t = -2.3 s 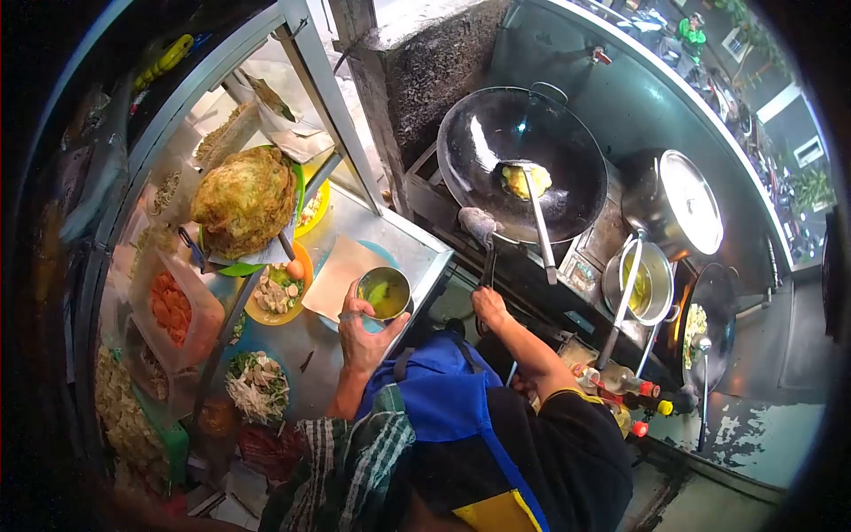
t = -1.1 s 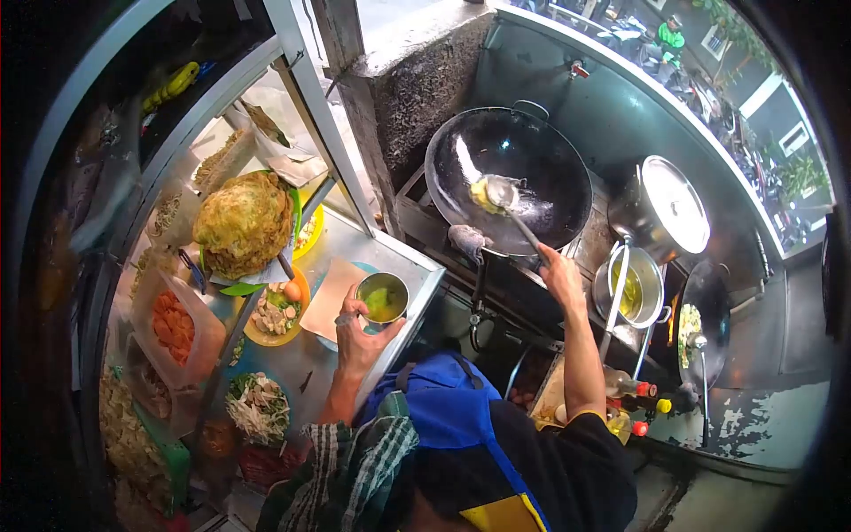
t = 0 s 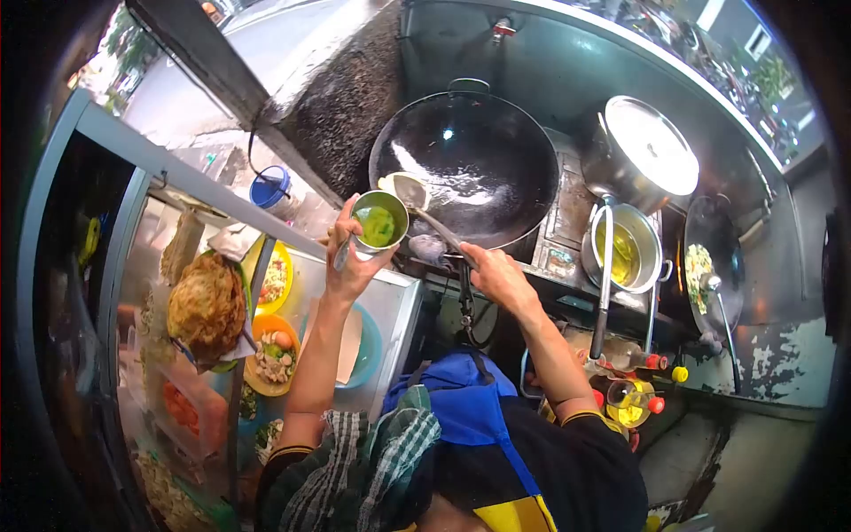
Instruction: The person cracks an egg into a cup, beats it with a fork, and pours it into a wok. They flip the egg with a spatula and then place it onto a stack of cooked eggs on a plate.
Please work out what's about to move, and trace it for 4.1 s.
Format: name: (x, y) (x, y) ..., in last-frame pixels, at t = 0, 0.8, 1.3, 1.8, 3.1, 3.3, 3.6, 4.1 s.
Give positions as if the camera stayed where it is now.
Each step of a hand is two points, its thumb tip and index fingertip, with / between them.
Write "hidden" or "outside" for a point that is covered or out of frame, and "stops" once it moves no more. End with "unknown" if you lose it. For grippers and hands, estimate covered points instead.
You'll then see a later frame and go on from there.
small metal cup: (379, 221) (445, 168) (445, 171) (443, 139) (451, 88) (446, 140) (449, 143) (371, 197)
metal fork: (344, 251) (436, 192) (470, 172) (481, 170) (496, 135) (483, 147) (425, 126) hidden
long metal spatula: (440, 230) (456, 217) (460, 210) (457, 211) (463, 215) (461, 216) (454, 216) (430, 225)
small golden omelette: (391, 186) (415, 171) (418, 162) (418, 163) (427, 177) (421, 167) (410, 166) hidden
left hand: (394, 245)/(360, 229) (443, 188)/(445, 155) (444, 181)/(460, 163) (461, 153)/(468, 146) (476, 112)/(482, 105) (455, 152)/(466, 132) (461, 158)/(433, 136) (395, 220)/(353, 205)

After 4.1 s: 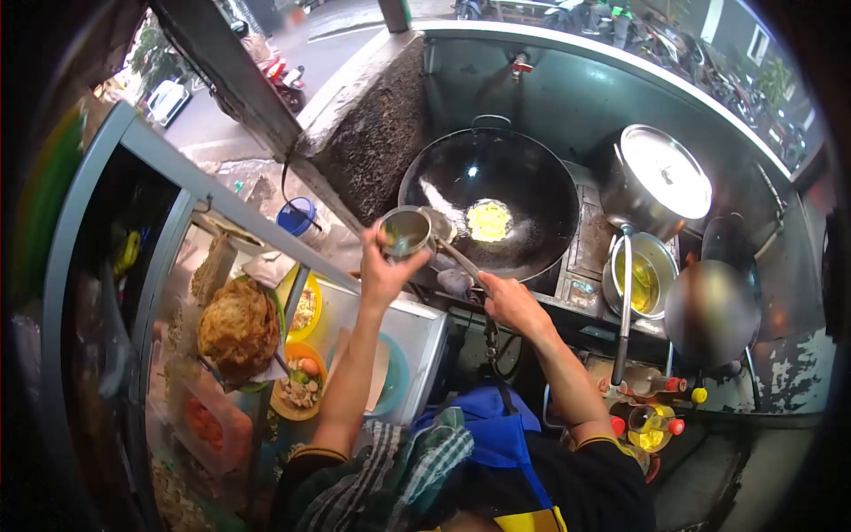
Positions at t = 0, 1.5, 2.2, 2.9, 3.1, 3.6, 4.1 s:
small metal cup: (404, 231) (366, 377) (368, 368) (364, 368) (365, 369) (348, 405) (341, 429)
metal fork: hidden (329, 397) (330, 388) (330, 392) (329, 393) (319, 426) (311, 450)
long metal spatula: (460, 259) (478, 263) (492, 254) (499, 199) (492, 201) (492, 218) (322, 326)
small golden omelette: hidden (430, 235) (432, 234) (459, 171) (459, 169) (420, 177) (262, 291)
left hand: (426, 254)/(387, 239) (394, 391)/(357, 382) (396, 384)/(360, 376) (392, 384)/(356, 382) (393, 383)/(357, 379) (383, 412)/(349, 411) (378, 434)/(341, 431)
right hand: (494, 301)/(482, 277) (545, 279)/(518, 255) (558, 261)/(536, 241) (531, 217)/(518, 207) (523, 228)/(511, 211) (576, 263)/(552, 231) (463, 347)/(401, 324)

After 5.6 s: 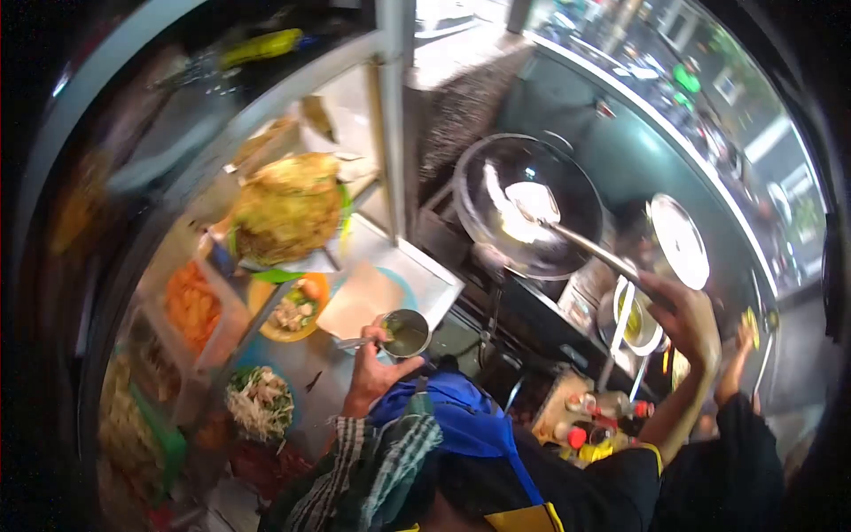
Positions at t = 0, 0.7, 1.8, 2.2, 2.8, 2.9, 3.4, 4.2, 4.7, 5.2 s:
small metal cup: (404, 332) (429, 249) (372, 273) stops
metal fork: (359, 342) hidden (423, 266) stops
long metal spatula: (589, 246) (572, 241) (543, 256) stops
metal spoon: (327, 261) (327, 261) (327, 261) (327, 261) (327, 261) (327, 261) (315, 263) (353, 224) (347, 207) (334, 220)
left hand: (420, 361)/(386, 338) (431, 276)/(411, 254) (281, 279)/(267, 274) (277, 284)/(258, 280) (272, 290)/(255, 290) stops
right hand: (656, 310)/(647, 278) (592, 280)/(592, 268) (498, 254)/(494, 243) (370, 205)/(364, 190) (347, 273)/(331, 254) (343, 285)/(324, 267) (337, 281)/(313, 273) (386, 235)/(390, 228) (371, 218)/(371, 213) (349, 235)/(346, 229)

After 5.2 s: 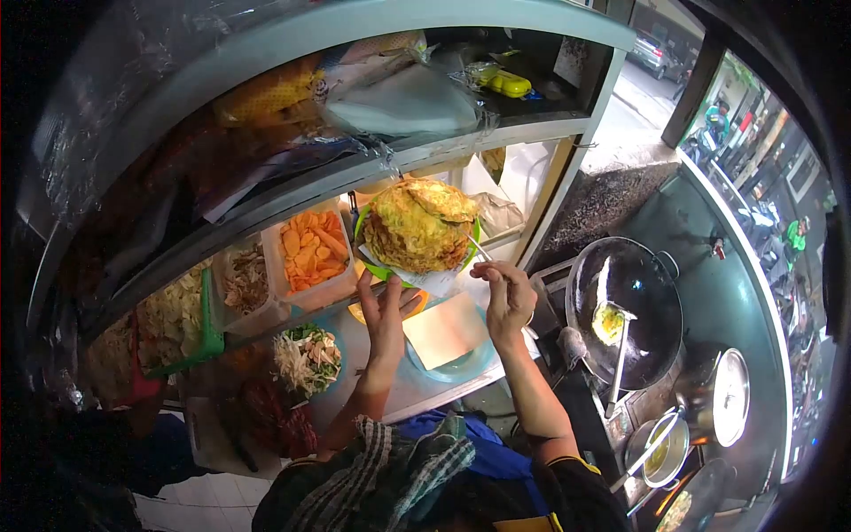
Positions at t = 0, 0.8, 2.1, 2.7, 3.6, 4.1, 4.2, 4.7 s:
metal spoon: (480, 250) (489, 242) (502, 223) (502, 224) (508, 236) (507, 275) (475, 277) (389, 257)
left hand: (394, 278)/(375, 268) (393, 278)/(375, 267) (390, 278)/(372, 268) (389, 279)/(373, 267) (390, 278)/(373, 267) (400, 268)/(381, 257) (398, 275)/(381, 262) (412, 316)/(410, 302)
right hand: (491, 270)/(490, 263) (504, 247)/(507, 239) (543, 244)/(534, 242) (543, 241)/(534, 240) (551, 248)/(542, 246) (550, 303)/(545, 295) (525, 301)/(520, 294) (424, 282)/(419, 271)

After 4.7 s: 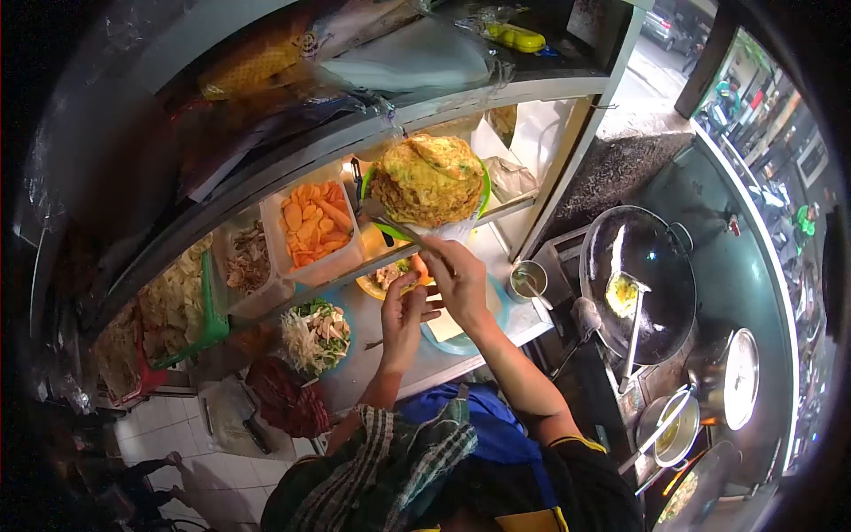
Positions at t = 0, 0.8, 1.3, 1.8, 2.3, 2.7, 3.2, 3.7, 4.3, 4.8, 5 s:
long metal spatula: (634, 335) (634, 335) (634, 335) (634, 335) (655, 333) (681, 467) (672, 458) (670, 459) (690, 429) (659, 316) (671, 345)
metal spoon: (396, 226) (388, 226) (375, 209) hidden hidden hidden hidden hidden hidden (375, 215) (375, 215)
left hand: (422, 287)/(420, 272) (450, 305)/(449, 286) (462, 316)/(459, 301) (503, 340)/(505, 342) (550, 382)/(547, 364) (550, 384)/(542, 377) (549, 389)/(539, 377) (544, 391)/(539, 382) (495, 409)/(490, 409) (479, 399)/(479, 395) (468, 396)/(472, 386)
right hand: (434, 251)/(429, 239) (434, 274)/(427, 244) (405, 251)/(404, 229) (544, 305)/(552, 294) (636, 377)/(652, 363) (641, 495)/(653, 490) (657, 486)/(658, 478) (658, 484)/(658, 477) (667, 479)/(673, 461) (649, 341)/(650, 338) (650, 381)/(663, 369)

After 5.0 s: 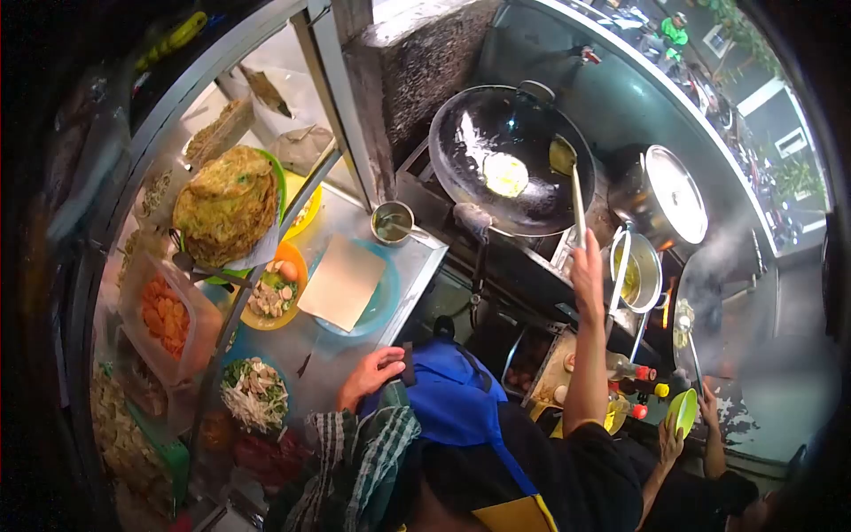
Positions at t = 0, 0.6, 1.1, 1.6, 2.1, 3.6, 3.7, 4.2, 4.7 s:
long metal spatula: (577, 202) (564, 226) (635, 239) (668, 313) (577, 201) (561, 198) (557, 199) (526, 188) (534, 209)
small pale yellow omelette: (504, 174) (504, 174) (504, 174) (504, 174) (504, 174) (504, 174) (504, 174) (505, 148) (506, 165)
left hand: (403, 365)/(403, 352) (384, 339)/(386, 328) (395, 335)/(395, 328) (407, 323)/(407, 316) (396, 331)/(396, 321) (390, 339)/(388, 332) (391, 338)/(389, 331) (388, 335)/(387, 328) (382, 342)/(381, 335)
right hand: (576, 248)/(584, 228) (578, 277)/(586, 257) (647, 306)/(640, 287) (640, 365)/(654, 349) (611, 226)/(607, 210) (587, 180)/(587, 187) (585, 183)/(584, 190) (534, 212)/(539, 202) (549, 233)/(552, 222)

